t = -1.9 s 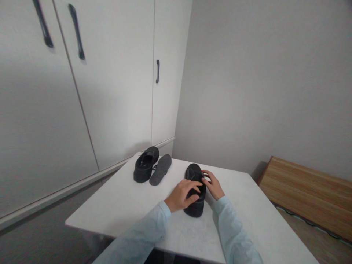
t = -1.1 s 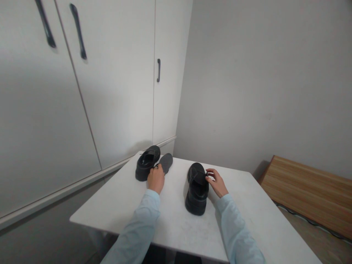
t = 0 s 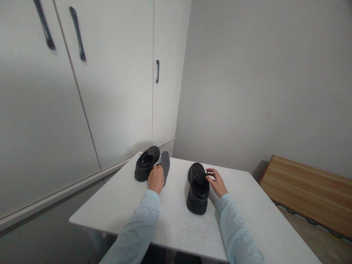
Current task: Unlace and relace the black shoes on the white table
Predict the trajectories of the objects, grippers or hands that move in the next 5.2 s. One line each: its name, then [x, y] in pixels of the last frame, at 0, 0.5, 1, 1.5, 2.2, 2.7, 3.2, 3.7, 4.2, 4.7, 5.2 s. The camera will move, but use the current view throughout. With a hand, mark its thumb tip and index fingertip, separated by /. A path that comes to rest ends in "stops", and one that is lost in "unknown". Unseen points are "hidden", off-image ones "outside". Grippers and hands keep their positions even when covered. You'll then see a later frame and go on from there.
grey insole: [165, 167] [177, 171] [182, 180] [185, 184] stops
black shoelace: [158, 164] [158, 164] [158, 164] [158, 164] [158, 164] [158, 164] [163, 167] [171, 169] [175, 182] stops
left hand: [161, 170]/[161, 169] [171, 172]/[172, 168] [179, 180]/[178, 174] [180, 185]/[179, 180] [180, 183]/[179, 181] [169, 174]/[167, 165] [168, 174]/[167, 170] [177, 180]/[177, 178] [171, 172]/[173, 169] [165, 171]/[168, 170] [167, 174]/[171, 169]

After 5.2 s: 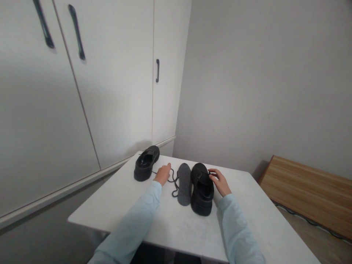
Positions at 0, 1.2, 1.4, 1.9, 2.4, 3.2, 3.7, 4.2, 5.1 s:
black leather shoe: [202, 190] [202, 190] [202, 190] [202, 190] [202, 190] [197, 193] [192, 195] [188, 198] [187, 200]
grey insole: [184, 184] [184, 184] [184, 184] [184, 184] [185, 182] [183, 168] [193, 196] [201, 210] [198, 211]
left hand: [166, 173]/[171, 169] [175, 162]/[176, 162] [180, 161]/[180, 159] [183, 167]/[183, 160] [185, 161]/[187, 157] [187, 147]/[193, 148] [194, 165]/[198, 165] [197, 179]/[204, 175] [199, 181]/[199, 185]

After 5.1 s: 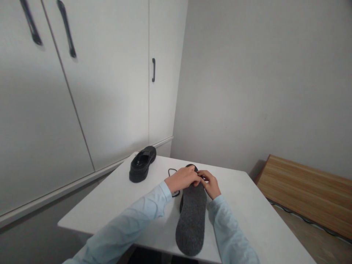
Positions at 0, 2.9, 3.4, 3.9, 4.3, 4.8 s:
black leather shoe: [182, 201] [193, 198] [192, 199] [190, 196] [194, 186] [196, 190]

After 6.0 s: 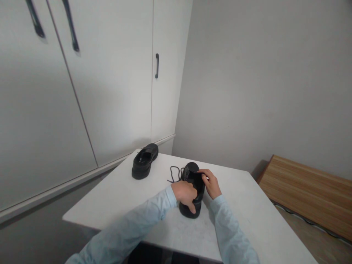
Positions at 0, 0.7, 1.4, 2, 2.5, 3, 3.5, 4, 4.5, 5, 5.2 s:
black leather shoe: [197, 188] [196, 189] [192, 191] stops
black shoelace: [177, 175] [177, 175] [178, 182] [177, 181] [178, 181] [178, 179] [178, 183] stops
left hand: [196, 215]/[190, 201] [197, 215]/[189, 206] [179, 170]/[178, 170] [170, 181]/[170, 180] [172, 174]/[173, 175] [176, 159]/[172, 161] [185, 165]/[182, 166] [182, 168]/[184, 168] stops
right hand: [203, 175]/[197, 172] [202, 178]/[195, 175] [202, 180]/[195, 180] [201, 180]/[194, 176] [200, 184]/[193, 164] [200, 184]/[189, 170] [199, 184]/[188, 170] [198, 182]/[190, 171] [195, 178]/[190, 169] [193, 171]/[189, 169] [191, 171]/[189, 170]

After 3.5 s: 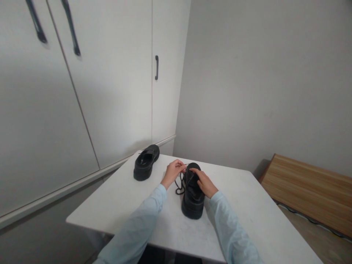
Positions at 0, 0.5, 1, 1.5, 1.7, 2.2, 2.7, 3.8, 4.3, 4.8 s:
black shoelace: [180, 183] [180, 184] [180, 184] [180, 186] [180, 186] [180, 186] [180, 188] [175, 170] stops
left hand: [187, 166]/[183, 166] [184, 169]/[186, 169] [185, 170]/[187, 170] [187, 169]/[189, 170] [186, 168]/[188, 169] [189, 169]/[191, 168] [192, 168]/[194, 169] [201, 172]/[200, 172] stops
right hand: [201, 184]/[190, 170] [200, 183]/[192, 171] [197, 178]/[192, 170] [195, 171]/[190, 170] [193, 172]/[190, 171] [193, 170]/[191, 170] [197, 165]/[196, 167] [206, 173]/[206, 171] [205, 172]/[205, 172] [203, 171]/[205, 174]

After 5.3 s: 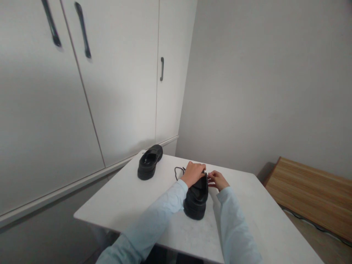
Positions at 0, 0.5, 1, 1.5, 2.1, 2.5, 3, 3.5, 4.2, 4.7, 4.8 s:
black shoelace: [179, 172] [183, 183] [184, 182] [186, 180] [188, 185] [187, 185] [188, 179] [194, 156] [209, 137] [214, 132] [210, 132]
left hand: [205, 174]/[205, 171] [181, 176]/[183, 176] [180, 185]/[182, 185] [196, 163]/[197, 163] [206, 172]/[205, 169] [205, 169]/[204, 169] [204, 158]/[203, 159] [207, 139]/[207, 140] [220, 110]/[219, 111] [226, 101]/[225, 102] [220, 102]/[220, 102]
right hand: [206, 173]/[211, 176] [212, 167]/[216, 171] [222, 163]/[222, 165] [210, 165]/[210, 168] [207, 166]/[207, 169] [206, 168]/[206, 164] [195, 177]/[199, 167] [196, 178]/[202, 168] [196, 178]/[204, 167] stops

